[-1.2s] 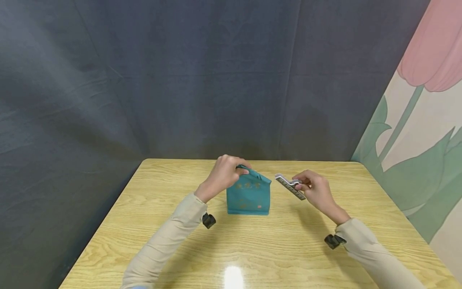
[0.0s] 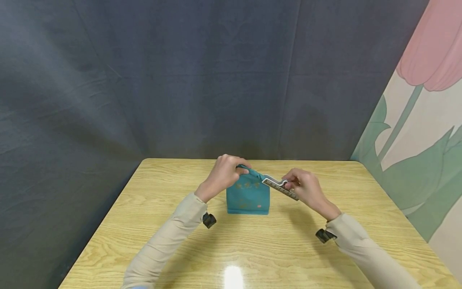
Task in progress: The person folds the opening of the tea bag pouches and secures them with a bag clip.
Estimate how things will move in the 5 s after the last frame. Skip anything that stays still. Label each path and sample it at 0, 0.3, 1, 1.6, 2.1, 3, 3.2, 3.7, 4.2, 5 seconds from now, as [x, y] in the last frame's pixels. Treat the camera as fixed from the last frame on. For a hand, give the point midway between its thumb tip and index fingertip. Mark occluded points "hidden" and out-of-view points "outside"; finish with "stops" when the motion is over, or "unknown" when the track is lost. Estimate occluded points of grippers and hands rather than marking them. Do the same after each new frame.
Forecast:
piano-shaped bag clip: [280, 187] [278, 185] [274, 182] [271, 180] [271, 179] [268, 178] [267, 178] [261, 174] [258, 172] [253, 169]
left hand: [256, 169] [256, 170] [256, 169] [256, 170] [254, 168] [249, 167] [247, 169] stops
right hand: [290, 183] [287, 181] [284, 179] [280, 178] [279, 177] [277, 174] [276, 173] [273, 170] [270, 168] [266, 165]

